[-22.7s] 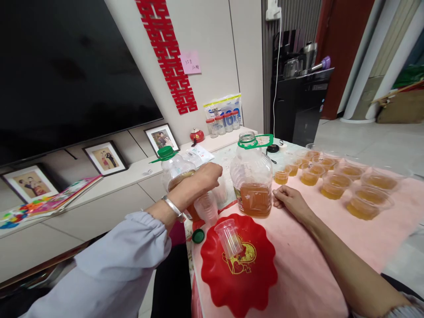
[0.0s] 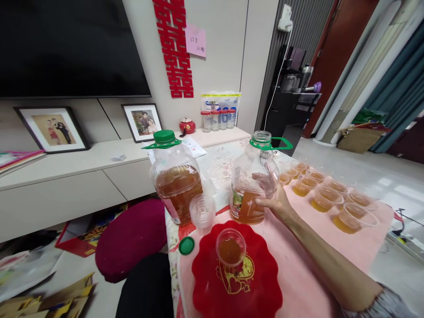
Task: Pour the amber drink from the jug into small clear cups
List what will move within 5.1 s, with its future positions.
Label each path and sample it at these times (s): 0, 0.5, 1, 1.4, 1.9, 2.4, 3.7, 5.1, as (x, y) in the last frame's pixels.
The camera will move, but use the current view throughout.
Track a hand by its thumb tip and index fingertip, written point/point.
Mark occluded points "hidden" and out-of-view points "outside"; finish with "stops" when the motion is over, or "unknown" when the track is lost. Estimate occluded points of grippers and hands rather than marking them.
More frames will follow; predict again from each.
small clear plastic cup: (231, 250) (231, 250) (231, 250) (230, 248) (226, 246) (248, 255) (285, 228) (292, 196)
right hand: (257, 187)/(256, 170) (273, 200)/(271, 182) (279, 198)/(275, 200) (278, 206)/(273, 204) (275, 215)/(271, 218) (281, 232)/(276, 238) (298, 217)/(295, 225) (302, 188)/(297, 189)

